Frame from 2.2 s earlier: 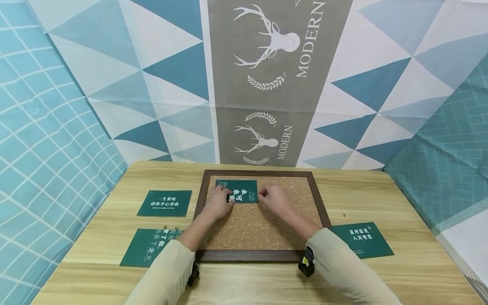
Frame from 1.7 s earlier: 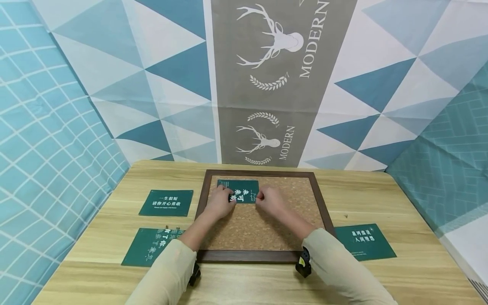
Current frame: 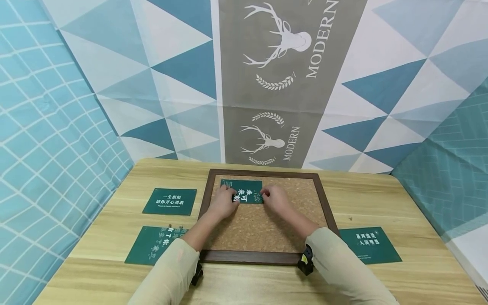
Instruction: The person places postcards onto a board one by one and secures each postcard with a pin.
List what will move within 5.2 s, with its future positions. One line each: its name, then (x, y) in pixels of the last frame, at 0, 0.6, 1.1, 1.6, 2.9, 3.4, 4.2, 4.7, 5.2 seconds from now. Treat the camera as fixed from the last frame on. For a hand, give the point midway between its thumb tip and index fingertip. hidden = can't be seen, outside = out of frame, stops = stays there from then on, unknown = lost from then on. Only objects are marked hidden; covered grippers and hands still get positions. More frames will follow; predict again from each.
left hand: (233, 199) (233, 199) (233, 199) (233, 199) (233, 198) (233, 198) (233, 198) (231, 192) (225, 189)
right hand: (258, 195) (259, 200) (257, 202) (257, 203) (258, 203) (258, 203) (268, 196) (291, 191) (312, 193)

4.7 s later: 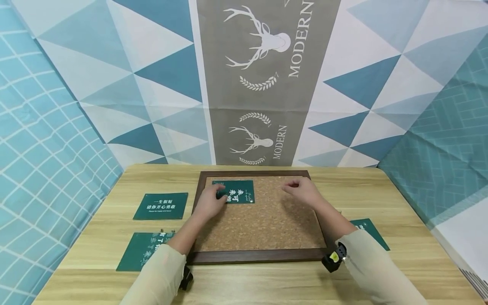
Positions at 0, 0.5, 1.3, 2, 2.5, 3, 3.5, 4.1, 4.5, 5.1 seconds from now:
green postcard with two lines of white Chinese text: (365, 231) (365, 231) (365, 231) (365, 231) (365, 231) (360, 237) (360, 237) (362, 234) (363, 231) (361, 219)
left hand: (221, 193) (215, 191) (202, 193) (193, 197) (192, 200) (193, 202) stops
right hand: (280, 189) (301, 189) (331, 195) (361, 210) (369, 220) (369, 230) (367, 235) (372, 223) (375, 214) (380, 207)

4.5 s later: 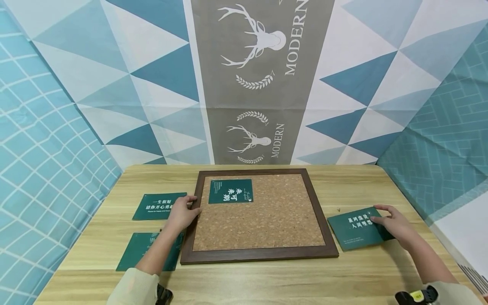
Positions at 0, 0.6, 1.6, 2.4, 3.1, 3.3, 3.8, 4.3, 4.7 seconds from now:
green postcard with two lines of white Chinese text: (361, 229) (359, 217) (355, 209) (348, 205) (339, 200) (337, 199) (333, 196) (330, 194) (325, 192)
right hand: (373, 211) (378, 204) (374, 198) (368, 195) (357, 189) (355, 188) (352, 186) (348, 183) (344, 181)

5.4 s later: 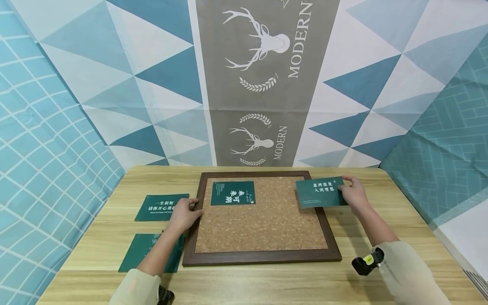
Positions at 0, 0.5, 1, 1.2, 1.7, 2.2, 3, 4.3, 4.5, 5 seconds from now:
green postcard with two lines of white Chinese text: (323, 192) (316, 191) (313, 190) (313, 191) (307, 190) (303, 191) (294, 190) (284, 189) stops
right hand: (340, 181) (335, 180) (331, 180) (331, 180) (326, 179) (320, 179) (310, 179) (299, 181) stops

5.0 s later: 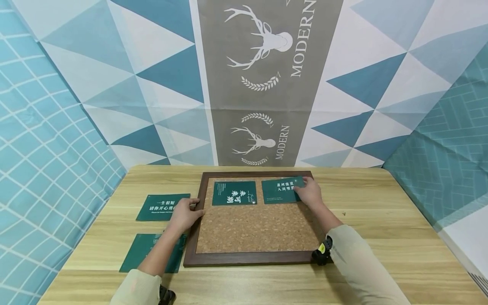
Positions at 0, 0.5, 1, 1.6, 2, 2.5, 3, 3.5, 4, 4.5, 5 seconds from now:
right hand: (297, 182) (297, 185) (297, 186) (297, 185) (299, 185) (306, 184) (318, 186) (329, 192) (335, 198) (339, 203) (346, 210)

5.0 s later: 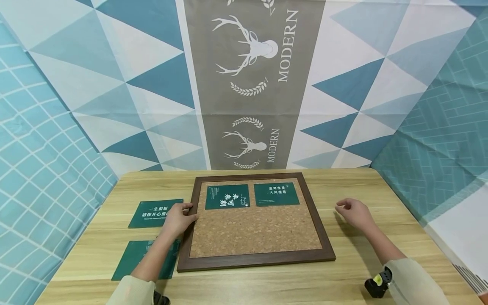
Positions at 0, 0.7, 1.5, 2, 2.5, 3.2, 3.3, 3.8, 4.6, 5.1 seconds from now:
small metal pushpin: (335, 213) (337, 213) (334, 213) (334, 212) (333, 212) (331, 210) (330, 210) (328, 206) (321, 201) (317, 199)
left hand: (188, 212) (188, 212) (189, 212) (188, 212) (189, 210) (190, 206) (190, 206) (193, 202) (201, 197) (208, 195)
right hand: (336, 209) (336, 214) (333, 214) (333, 214) (332, 215) (330, 212) (329, 211) (326, 208) (320, 203) (315, 201)

